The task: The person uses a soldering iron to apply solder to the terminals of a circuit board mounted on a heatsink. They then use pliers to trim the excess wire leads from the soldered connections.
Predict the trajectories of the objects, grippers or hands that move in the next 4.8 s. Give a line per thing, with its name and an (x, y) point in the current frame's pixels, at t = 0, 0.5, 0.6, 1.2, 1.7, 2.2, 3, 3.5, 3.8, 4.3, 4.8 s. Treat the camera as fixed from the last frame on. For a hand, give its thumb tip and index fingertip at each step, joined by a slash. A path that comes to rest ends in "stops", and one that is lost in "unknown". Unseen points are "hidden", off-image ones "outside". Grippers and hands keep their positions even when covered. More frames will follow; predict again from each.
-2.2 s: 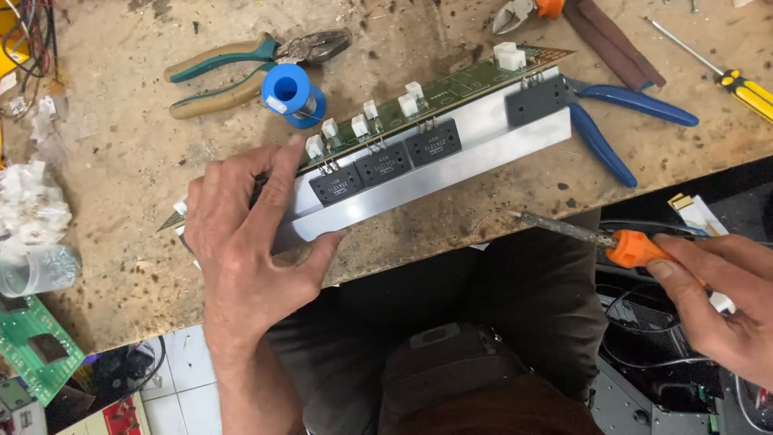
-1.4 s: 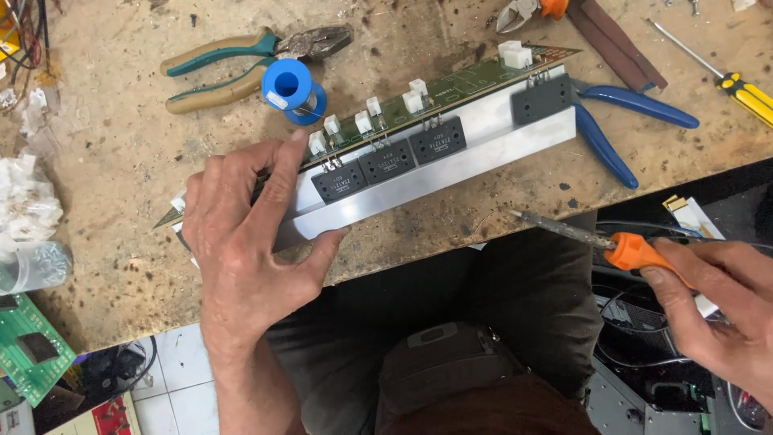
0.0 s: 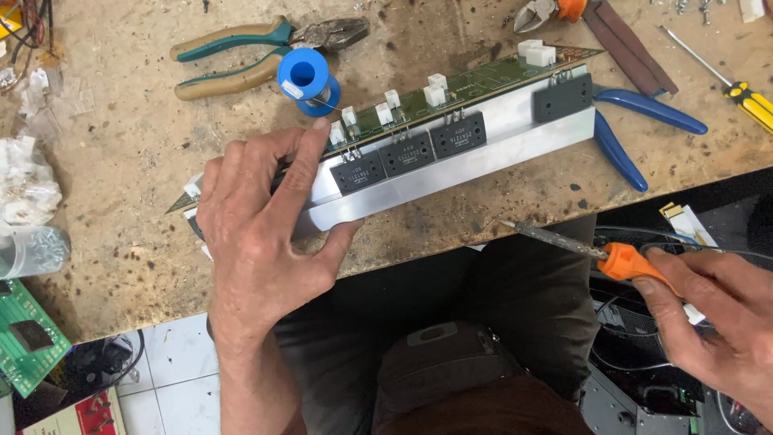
circuit board mounted on aluminium heatsink: (394, 156) (391, 155) (392, 157) (377, 165) (365, 170) (356, 173) (348, 178) stops
orange-handled soldering iron: (621, 261) (619, 263) (619, 267) (573, 225) (521, 194) (509, 190) (511, 186) (505, 194) stops
left hand: (346, 208)/(323, 124) (349, 208)/(323, 124) (352, 207)/(319, 124) (341, 224)/(304, 133) (340, 228)/(296, 137) (329, 221)/(288, 138) (328, 223)/(277, 143) stops
right hand: (646, 291)/(655, 253) (646, 292)/(652, 253) (648, 296)/(649, 255) (606, 249)/(603, 216) (549, 215)/(553, 185) (538, 207)/(538, 175) (534, 214)/(545, 171) (534, 227)/(538, 181) (532, 227)/(535, 190) stops

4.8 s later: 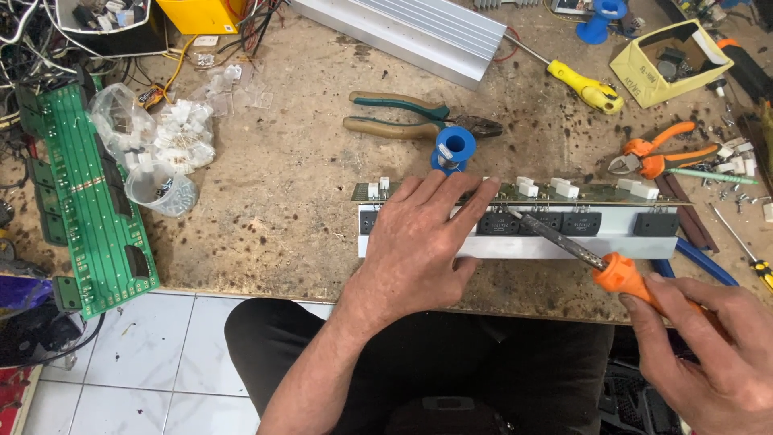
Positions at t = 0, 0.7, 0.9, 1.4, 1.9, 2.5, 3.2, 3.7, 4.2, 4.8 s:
circuit board mounted on aluminium heatsink: (518, 221) (518, 220) (518, 221) (518, 220) (526, 219) (541, 218) stops
orange-handled soldering iron: (617, 273) (618, 275) (617, 277) (622, 283) (637, 288) (615, 281) (615, 281) (623, 277) (631, 273) (638, 273)
left hand: (464, 248)/(493, 182) (464, 250)/(492, 181) (461, 251)/(491, 181) (465, 250)/(493, 182) (470, 255)/(499, 182) (480, 252)/(510, 178) (478, 255)/(509, 180) (481, 254)/(512, 181) stops
right hand: (635, 305)/(650, 275) (634, 309)/(652, 277) (635, 312)/(652, 279) (639, 317)/(656, 287) (650, 320)/(672, 288) (633, 312)/(650, 280) (634, 308)/(649, 281) (648, 300)/(658, 276) (659, 310)/(666, 259) (658, 304)/(674, 266)

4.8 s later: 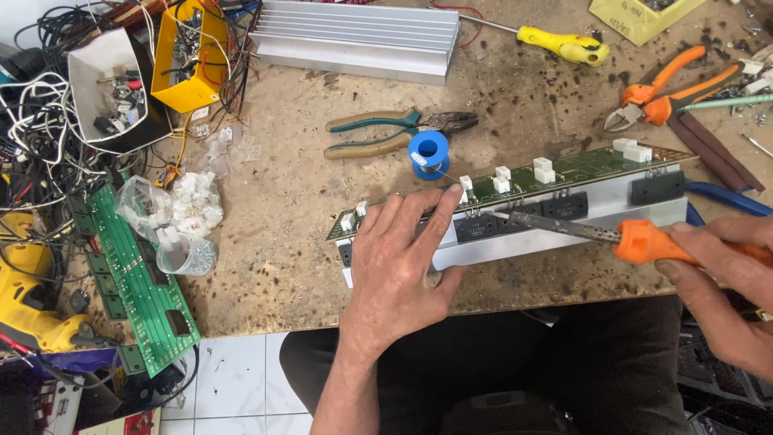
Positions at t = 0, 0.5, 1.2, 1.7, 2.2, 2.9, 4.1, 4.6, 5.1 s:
orange-handled soldering iron: (638, 242) (630, 238) (626, 238) (636, 239) (627, 241) (643, 225) (649, 231) (723, 229) outside
left hand: (458, 259)/(457, 188) (454, 259)/(456, 189) (455, 258)/(455, 188) (454, 260)/(455, 189) (455, 259)/(455, 187) (456, 262)/(455, 190) (456, 261)/(456, 189) (451, 264)/(460, 212) (455, 269)/(460, 236)
right hand: (668, 271)/(673, 227) (662, 265)/(666, 224) (659, 266)/(661, 222) (671, 275)/(675, 221) (658, 268)/(663, 224) (689, 244)/(681, 201) (689, 256)/(682, 216) unknown

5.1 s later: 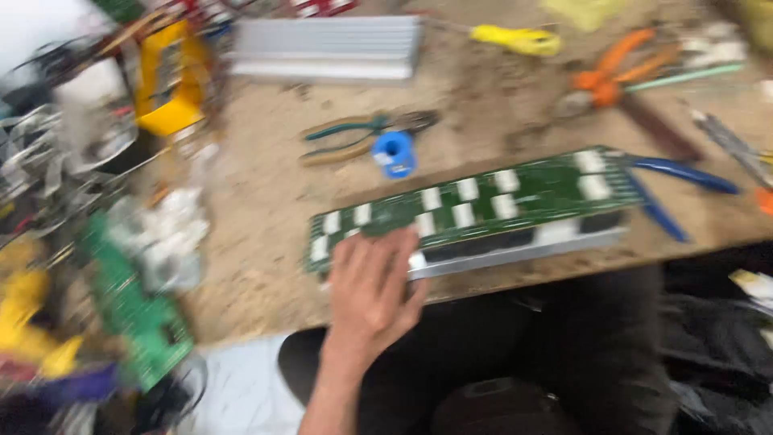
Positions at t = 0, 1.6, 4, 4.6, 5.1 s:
circuit board mounted on aluminium heatsink: (471, 217) (459, 222) (376, 239) (378, 243) (398, 243)
left hand: (422, 262)/(420, 230) (415, 248)/(395, 202) (369, 236)/(325, 221) (358, 235)/(340, 223) (358, 221)/(351, 215)
right hand: (721, 212)/(730, 192) (584, 256)/(606, 201) unknown

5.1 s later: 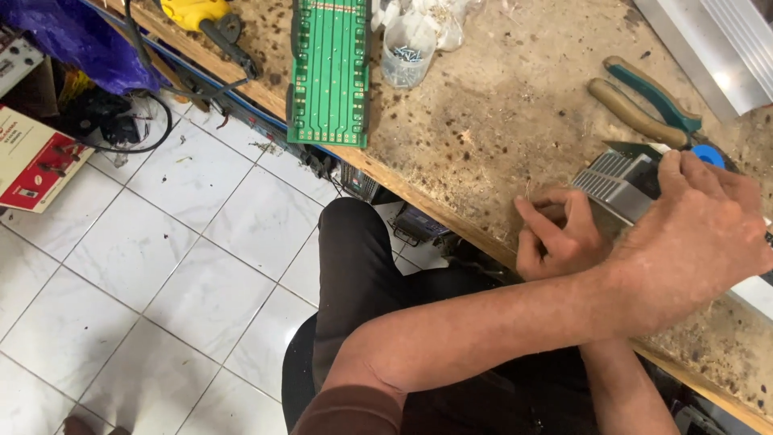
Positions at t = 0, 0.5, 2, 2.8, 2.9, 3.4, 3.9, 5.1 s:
circuit board mounted on aluminium heatsink: (761, 260) (768, 265) outside outside outside (768, 288) (730, 284) outside
left hand: (709, 198)/(719, 190) (696, 202)/(707, 194) (682, 247)/(759, 213) (687, 254)/outside (713, 288)/outside outside outside (771, 314)/outside
right hand: (531, 216)/(517, 195) (508, 251)/(517, 219) outside outside outside outside outside outside

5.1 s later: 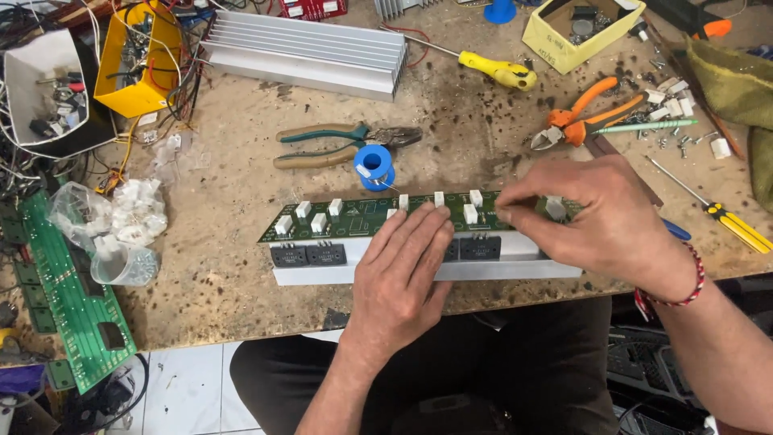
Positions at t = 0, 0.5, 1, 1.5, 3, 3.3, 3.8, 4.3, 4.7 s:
left hand: (446, 261)/(451, 225) (440, 269)/(454, 247) (441, 269)/(452, 250) (433, 266)/(451, 235) (444, 261)/(451, 224) (455, 265)/(456, 224) (456, 263)/(455, 226) (452, 261)/(454, 231) (445, 258)/(451, 222)
right hand: (501, 216)/(495, 202) (490, 239)/(478, 226) (488, 250)/(469, 224) (486, 227)/(478, 232) (486, 216)/(495, 230) stops

